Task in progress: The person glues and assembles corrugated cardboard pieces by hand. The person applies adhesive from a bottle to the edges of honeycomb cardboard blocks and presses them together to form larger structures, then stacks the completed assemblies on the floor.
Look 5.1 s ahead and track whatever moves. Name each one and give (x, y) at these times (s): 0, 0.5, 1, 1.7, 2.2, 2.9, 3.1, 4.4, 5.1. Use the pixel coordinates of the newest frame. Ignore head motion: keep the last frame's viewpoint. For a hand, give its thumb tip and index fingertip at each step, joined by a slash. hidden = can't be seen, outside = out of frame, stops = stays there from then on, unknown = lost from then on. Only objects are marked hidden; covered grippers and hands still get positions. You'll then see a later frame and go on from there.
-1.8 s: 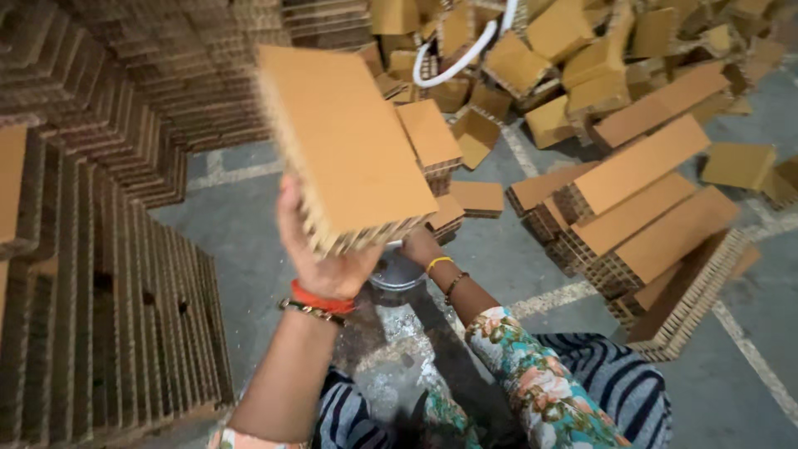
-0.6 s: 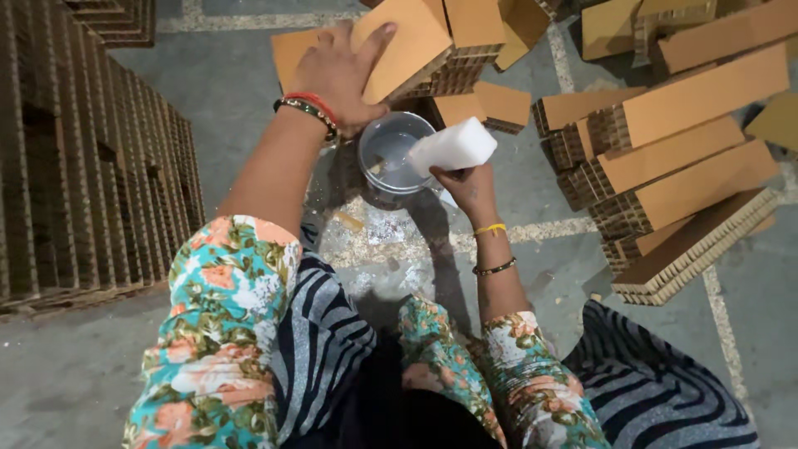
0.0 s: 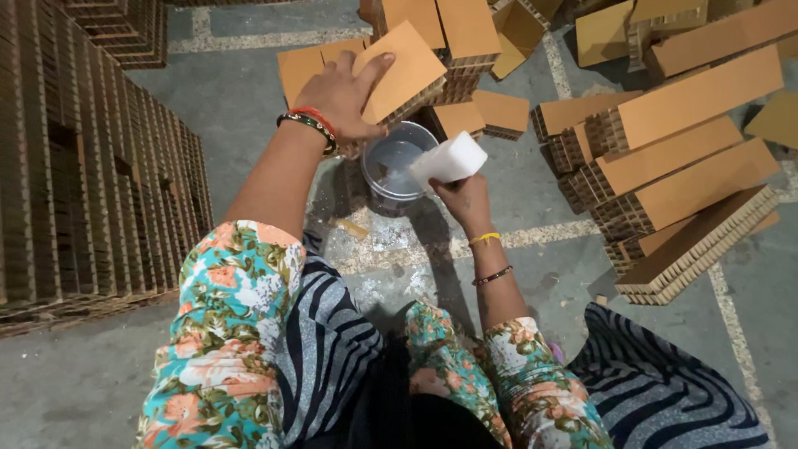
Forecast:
short honeycomb cardboard block: (399, 75) (398, 79) (402, 81) (444, 126) (436, 152) (443, 104) (427, 72) (449, 153) (433, 105)
white foam glue applicator: (449, 161) (454, 164) (499, 142) (565, 149) (557, 163) (570, 144) (537, 144) (630, 154) (526, 167)
left hand: (380, 136)/(390, 55) (380, 141)/(387, 62) (388, 84)/(395, 75) (440, 116)/(454, 116) (433, 115)/(449, 139) (417, 84)/(441, 102) (395, 52)/(424, 68) (440, 132)/(450, 148) (425, 86)/(445, 107)
right hand: (432, 183)/(442, 175) (453, 198)/(467, 168) (456, 151)/(470, 132) (500, 139)/(524, 118) (488, 152)/(518, 127) (504, 137)/(526, 121) (475, 146)/(489, 129) (562, 126)/(599, 121) (463, 159)/(483, 133)

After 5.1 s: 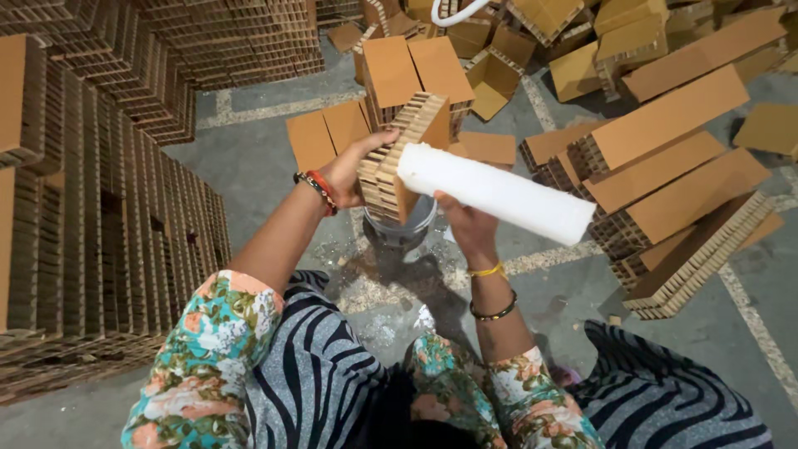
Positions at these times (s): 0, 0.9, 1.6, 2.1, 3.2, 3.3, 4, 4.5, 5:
short honeycomb cardboard block: (407, 147) (409, 107) (364, 108) (353, 102) (429, 121) (452, 134) (704, 222) outside outside
white foam glue applicator: (495, 192) (473, 182) (443, 176) (415, 248) (458, 261) stops
long honeycomb cardboard block: (698, 256) (698, 256) (698, 256) (698, 256) (698, 256) (698, 256) (698, 256) (716, 225) (692, 220)
left hand: (396, 133)/(419, 147) (393, 145)/(380, 76) (337, 104)/(364, 104) (341, 95)/(328, 61) (385, 112)/(424, 120) (409, 119)/(450, 137) (497, 189)/(519, 179) (636, 317)/(642, 293) (559, 202)/(582, 170)
right hand: (439, 191)/(455, 166) (444, 184)/(440, 173) (424, 197)/(417, 173) (426, 231)/(416, 213) (484, 210)/(489, 204) (495, 188)/(478, 180) (724, 267)/(700, 204) outside outside

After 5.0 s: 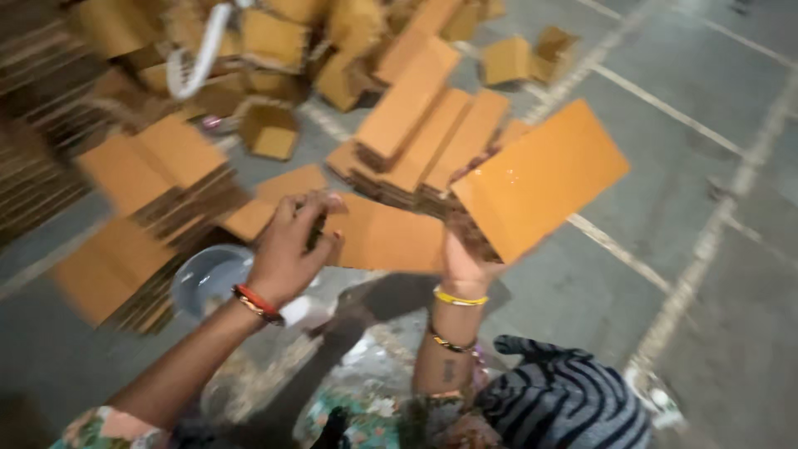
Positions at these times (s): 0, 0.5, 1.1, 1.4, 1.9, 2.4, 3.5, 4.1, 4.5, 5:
short honeycomb cardboard block: (539, 183) (425, 210) (250, 268) (189, 275) (74, 313) (60, 323) (70, 320) (122, 271) (331, 190) (414, 257)
long honeycomb cardboard block: (380, 236) (174, 231) outside outside (59, 261) (103, 250) (117, 261) (167, 243) (340, 178) (385, 242)
left hand: (335, 234)/(333, 198) outside outside outside/(59, 225) (155, 295)/(27, 226) (173, 284)/(40, 219) (141, 287)/(68, 224) (106, 246)/(187, 188) (299, 208)/(268, 171) (165, 194)/(127, 160)
right hand: (547, 212)/(514, 156) (468, 184)/(440, 141) (357, 220)/(312, 174) (297, 222)/(250, 182) (237, 271)/(248, 206) (223, 278)/(228, 217) (282, 256)/(243, 207) (267, 343)/(288, 229) (389, 239)/(409, 191) (435, 286)/(463, 261)

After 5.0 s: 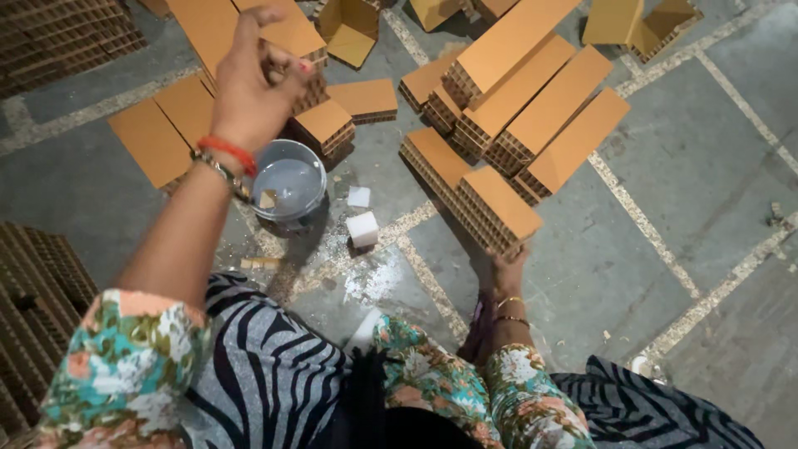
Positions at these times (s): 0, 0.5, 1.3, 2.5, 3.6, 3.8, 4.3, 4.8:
short honeycomb cardboard block: (499, 210) (514, 232) stops
white foam glue applicator: (362, 231) (362, 231) (372, 223) (297, 189) (330, 189) (341, 187) (418, 130) (477, 115)
short honeycomb cardboard block: (206, 31) (206, 31) (217, 8) hidden (157, 162) (193, 142) (277, 95) (342, 143)
left hand: (301, 68)/(279, 18) (170, 37)/(173, 19) (297, 73)/(303, 48) (70, 88)/(110, 34) (217, 81)/(222, 51) (216, 72)/(243, 58) (280, 81)/(300, 67) (339, 147)/(351, 137)
right hand: (489, 246)/(522, 230) (504, 259)/(514, 263) (400, 245)/(389, 220) (324, 198)/(321, 170) (341, 200)/(345, 181) (356, 204)/(364, 184) (388, 135)/(400, 106) (411, 109)/(438, 84)

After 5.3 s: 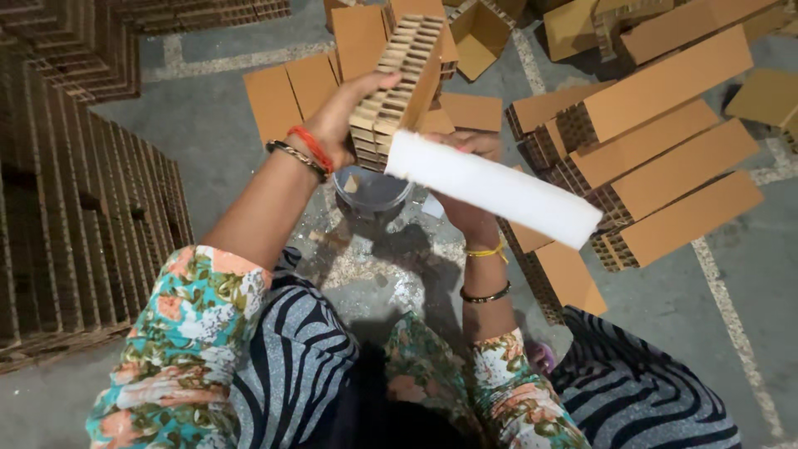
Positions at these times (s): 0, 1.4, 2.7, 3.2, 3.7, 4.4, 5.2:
white foam glue applicator: (493, 188) (578, 146) (554, 156) (449, 170) (413, 213) (419, 232) (419, 232)
short honeycomb cardboard block: (398, 90) (439, 131) (450, 116) (363, 56) (382, 60) (428, 47) (567, 124)
left hand: (393, 78)/(415, 89) (422, 125)/(437, 137) (423, 105)/(438, 120) (345, 43)/(372, 53) (367, 49)/(386, 56) (363, 40)/(403, 44) (465, 138)/(460, 92)
right hand: (432, 175)/(445, 140) (506, 133)/(540, 115) (478, 145)/(503, 122) (411, 178)/(421, 157) (415, 201)/(413, 191) (428, 245)/(427, 225) (553, 176)/(510, 140)

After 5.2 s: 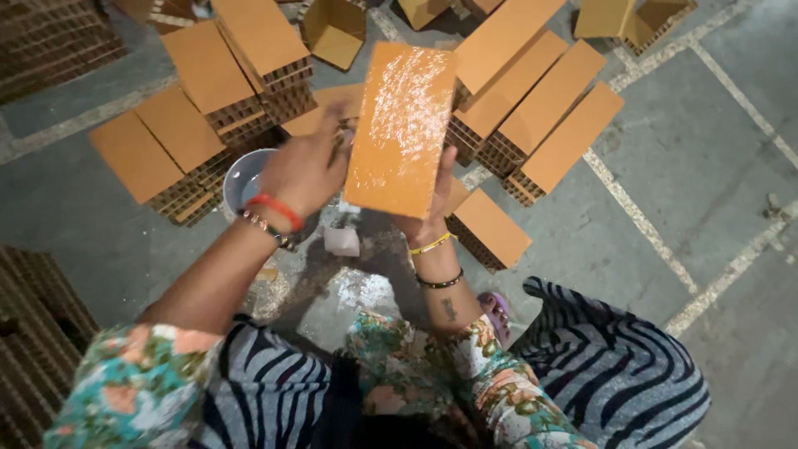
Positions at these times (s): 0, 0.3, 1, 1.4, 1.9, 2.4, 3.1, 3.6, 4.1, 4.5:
short honeycomb cardboard block: (489, 229) (489, 229) (489, 229) (489, 229) (489, 229) (494, 222) (483, 153) (484, 26) outside outside
long honeycomb cardboard block: (456, 200) (456, 200) (456, 200) (456, 200) (456, 200) (454, 204) (439, 165) (335, 81) (305, 116) (309, 109)
short honeycomb cardboard block: (401, 130) (417, 121) (414, 161) (414, 160) (430, 160) (442, 159) (408, 112) outside (93, 43) (121, 43)
left hand: (356, 143)/(338, 98) (306, 178)/(292, 106) (308, 219)/(306, 178) (314, 224)/(315, 190) (344, 215)/(350, 186) (319, 217)/(339, 185) (331, 207)/(347, 175) (287, 123)/(257, 61) (276, 122)/(254, 100) (285, 111)/(273, 93)
right hand: (454, 153)/(406, 129) (416, 155)/(435, 120) (427, 190)/(432, 159) (424, 190)/(434, 158) (557, 233)/(577, 213) (479, 275)/(522, 240) (495, 203)/(518, 173) (506, 134)/(507, 84) (506, 74)/(487, 12) (487, 68)/(474, 26)

